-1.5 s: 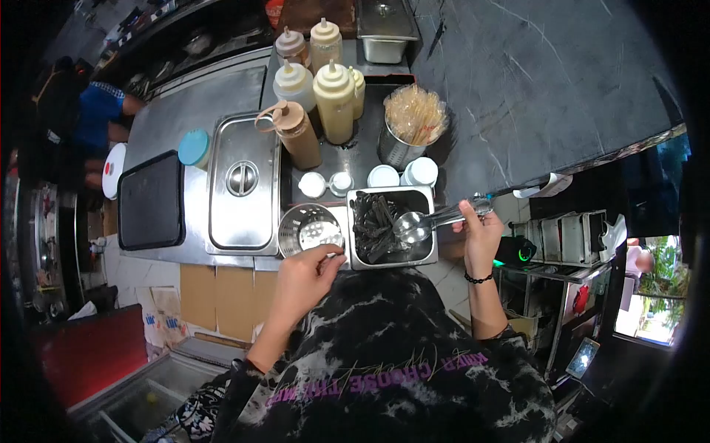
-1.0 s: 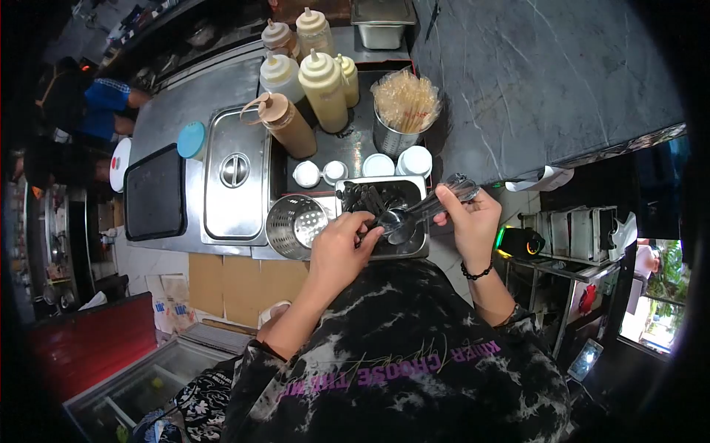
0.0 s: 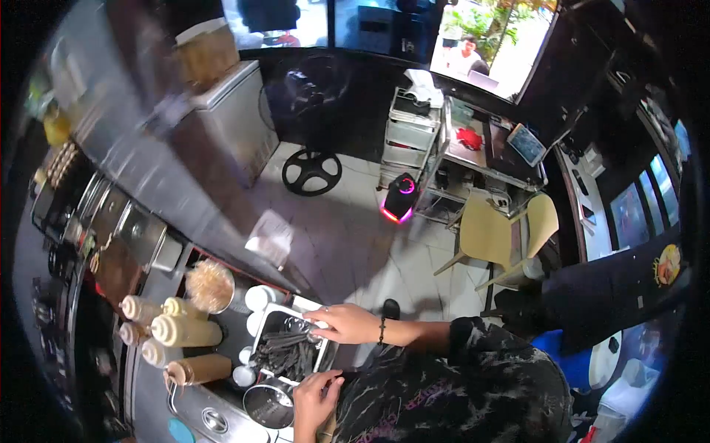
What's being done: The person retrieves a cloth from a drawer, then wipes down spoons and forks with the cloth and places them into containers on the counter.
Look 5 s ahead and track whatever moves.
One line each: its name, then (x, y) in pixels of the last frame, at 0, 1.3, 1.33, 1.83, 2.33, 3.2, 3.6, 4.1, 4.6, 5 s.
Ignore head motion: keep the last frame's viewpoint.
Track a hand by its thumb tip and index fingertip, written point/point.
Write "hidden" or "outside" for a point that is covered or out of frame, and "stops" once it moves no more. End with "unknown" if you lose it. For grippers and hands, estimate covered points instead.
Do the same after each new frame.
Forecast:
red and white cloth: hidden hidden hidden hidden (401, 162) (430, 170) (382, 163) (431, 174) (539, 235) (548, 302)
white plastic drawer: (408, 135) hidden hidden hidden (395, 157) (402, 155) (399, 148) hidden hidden hidden
left hand: (340, 380)/(337, 375) (470, 139)/(473, 133) (470, 138)/(473, 132) (416, 139)/(415, 136) (398, 165)/(396, 165) (428, 173)/(424, 176) (394, 171)/(391, 170) (427, 167)/(421, 174) (532, 233)/(535, 238) (518, 259)/(522, 259)
right hand: (319, 332)/(310, 317) (461, 242)/(460, 244) (463, 236)/(462, 239) (466, 219)/(466, 225) (471, 213)/(472, 219) (470, 202)/(472, 203) (464, 218)/(465, 221) (446, 243)/(446, 246) (523, 295)/(515, 294) (551, 330)/(561, 315)

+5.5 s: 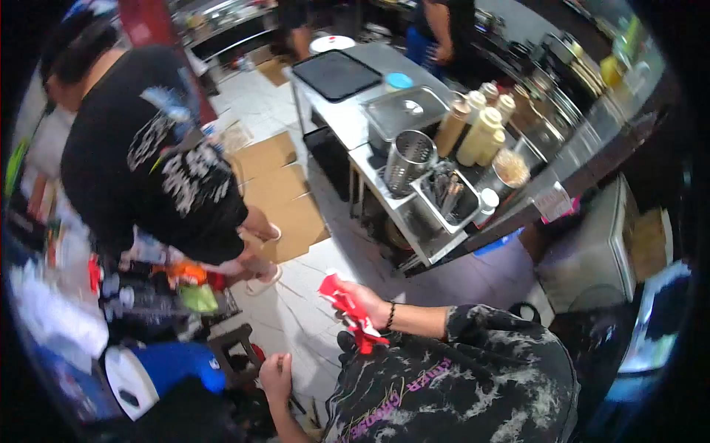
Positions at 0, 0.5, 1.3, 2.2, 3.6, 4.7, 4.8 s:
red and white cloth: (351, 312) (461, 245) (462, 245) (478, 168) (488, 185) stops
metal spoon: hidden hidden (448, 190) (461, 158) (428, 170) (415, 159) (411, 167)
left hand: (286, 357)/(284, 360) (439, 191)/(446, 189) (451, 181)/(451, 178) (444, 170)/(444, 166) (413, 153)/(408, 160) (409, 153)/(406, 153) (408, 160)/(405, 160)
right hand: (338, 275)/(330, 300) (476, 222)/(454, 220) (493, 252)/(488, 233) (476, 165)/(484, 167) (497, 181)/(498, 179) (483, 184)/(487, 185) (482, 184)/(486, 185)

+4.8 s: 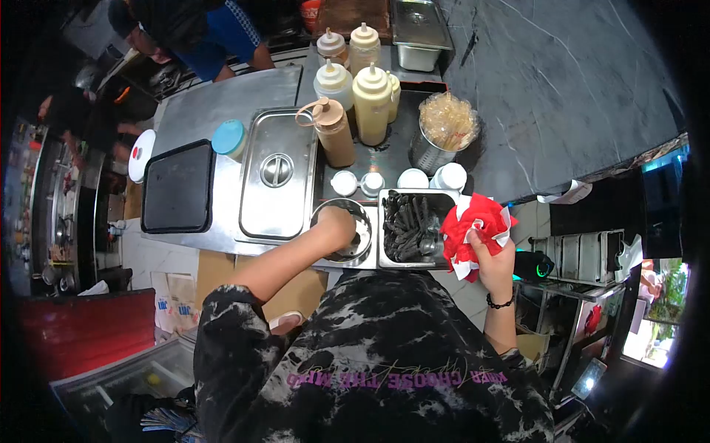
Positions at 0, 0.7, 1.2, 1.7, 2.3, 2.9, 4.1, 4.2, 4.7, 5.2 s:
red and white cloth: (476, 230) (509, 234) (512, 235) (489, 230) (476, 223) (427, 209) (448, 231) (445, 232) (456, 266) (478, 248)
small bunch of metal spoons: hidden hidden (435, 225) (416, 227) (421, 228) (425, 242) (415, 254) (431, 253) (441, 269) (456, 260)
left hand: (342, 233)/(338, 231) (399, 238)/(403, 231) (429, 227)/(424, 223) (403, 249)/(399, 247) (406, 243)/(402, 246) (418, 251)/(419, 251) (400, 277)/(405, 272) (410, 283)/(413, 273) (427, 298)/(427, 286) (455, 289)/(456, 279)
right hand: (472, 233)/(473, 222) (508, 233)/(507, 223) (511, 238)/(509, 228) (488, 236)/(484, 222) (474, 226)/(474, 212) (425, 211)/(433, 210) (473, 210)/(453, 197) (480, 206)/(448, 193) (469, 243)/(445, 241) (486, 245)/(468, 237)

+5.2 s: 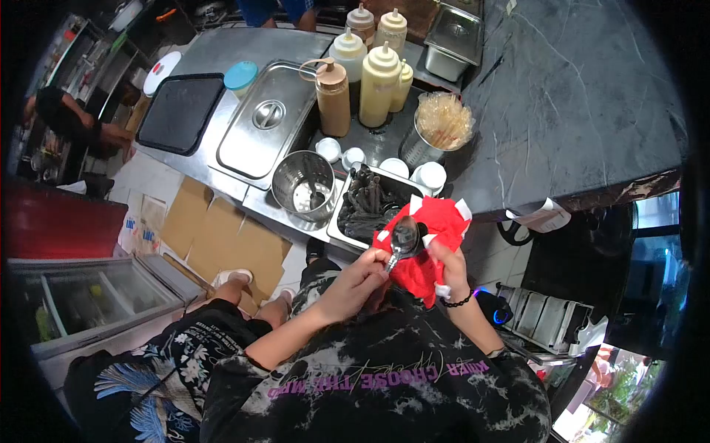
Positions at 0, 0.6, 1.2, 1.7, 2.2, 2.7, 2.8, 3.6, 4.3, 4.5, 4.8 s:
red and white cloth: (427, 244) (435, 234) (401, 212) (436, 201) (390, 239) (457, 192) (413, 195) (368, 192) (383, 193) (380, 187) (399, 187)
small bunch of metal spoons: (399, 246) (405, 243) (377, 225) (378, 204) (361, 250) (348, 198) (330, 176) (353, 181) (351, 212) (349, 232) (317, 199)
left hand: (389, 276)/(393, 266) (401, 265)/(394, 256) (368, 245)/(364, 234) (352, 228)/(350, 211) (343, 246)/(353, 250) (335, 224)/(336, 221) (328, 212)/(327, 212) (332, 218)/(336, 201) (338, 219)/(337, 237) (339, 228)/(336, 244) (297, 201)/(294, 203)
right hand: (436, 242)/(421, 229) (433, 222)/(429, 218) (388, 210)/(399, 198) (438, 192)/(458, 185) (437, 190)/(406, 226) (491, 186)/(475, 166) (470, 171)/(438, 151) (365, 188)/(375, 171) (384, 178)/(364, 182) (392, 166)/(377, 167) (392, 186)/(405, 175)

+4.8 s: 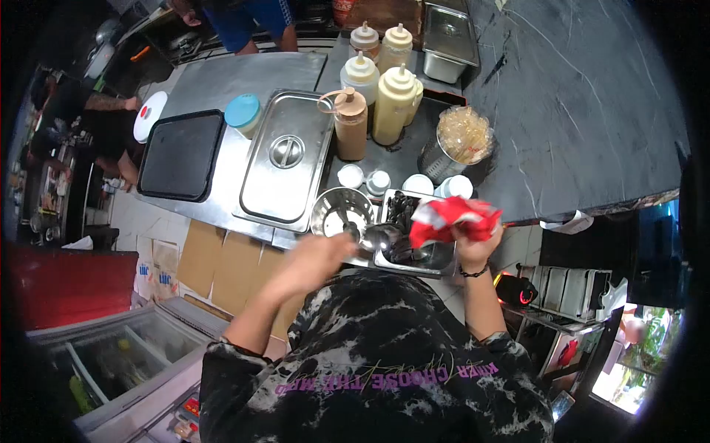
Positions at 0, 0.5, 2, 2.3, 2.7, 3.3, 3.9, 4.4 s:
red and white cloth: (453, 220) (487, 243) (489, 264) (492, 263) (480, 255) (491, 251) (451, 251) (517, 290)
metal holder of wrapped straws: (458, 143) (458, 143) (467, 141) (470, 121) (279, 132) (187, 186) (199, 183) (199, 183)
small bunch of metal spoons: (369, 240) (354, 222) hidden hidden hidden hidden hidden hidden
left hand: (353, 246)/(346, 247) (350, 220)/(348, 220) (457, 163)/(457, 148) (459, 144)/(454, 132) (242, 220)/(222, 197) (187, 204)/(179, 204) (221, 205)/(188, 200) (333, 232)/(336, 218)
right hand: (446, 221)/(456, 208) (486, 236)/(492, 230) (490, 262)/(490, 256) (492, 259)/(493, 254) (481, 254)/(484, 241) (504, 254)/(492, 230) (457, 255)/(462, 222) (544, 297)/(531, 266)

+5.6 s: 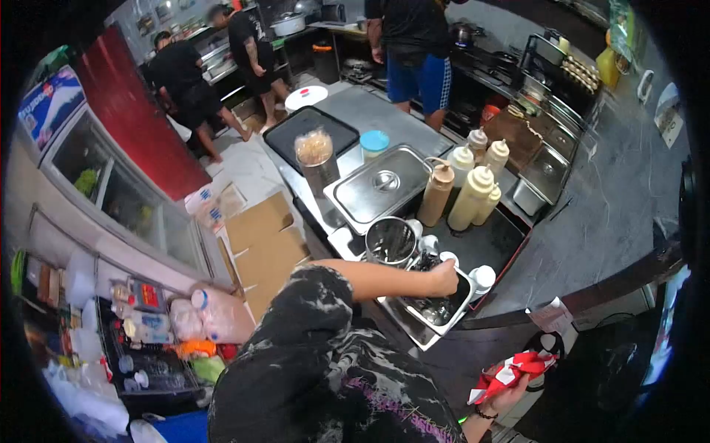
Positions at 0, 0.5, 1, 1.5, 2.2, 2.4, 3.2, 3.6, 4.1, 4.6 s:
red and white cloth: (511, 373) (481, 333) (443, 281) (454, 250) (455, 251) (433, 248) (485, 295) (484, 329) (480, 351) (475, 330)
metal spoon: (449, 290) (440, 264) (431, 257) (421, 252) (415, 208) (410, 218) (399, 241) hidden hidden hidden
metal spoon: hidden hidden hidden hidden hidden hidden hidden hidden (440, 290) (448, 264)
left hand: (442, 287)/(439, 285) (435, 275)/(438, 282) (417, 304)/(419, 293) (410, 266)/(419, 258) (394, 221)/(394, 232) (404, 269)/(410, 269) (395, 233)/(398, 232) (440, 279)/(440, 278) (432, 292)/(429, 288) (430, 260)/(435, 256)
right hand: (523, 375)/(520, 355) (504, 333)/(491, 314) (453, 274)/(467, 269) (467, 243)/(462, 237) (437, 240)/(455, 222) (438, 242)/(449, 236) (501, 290)/(502, 283) (494, 332)/(494, 314) (489, 356)/(492, 341) (490, 329)/(485, 317)

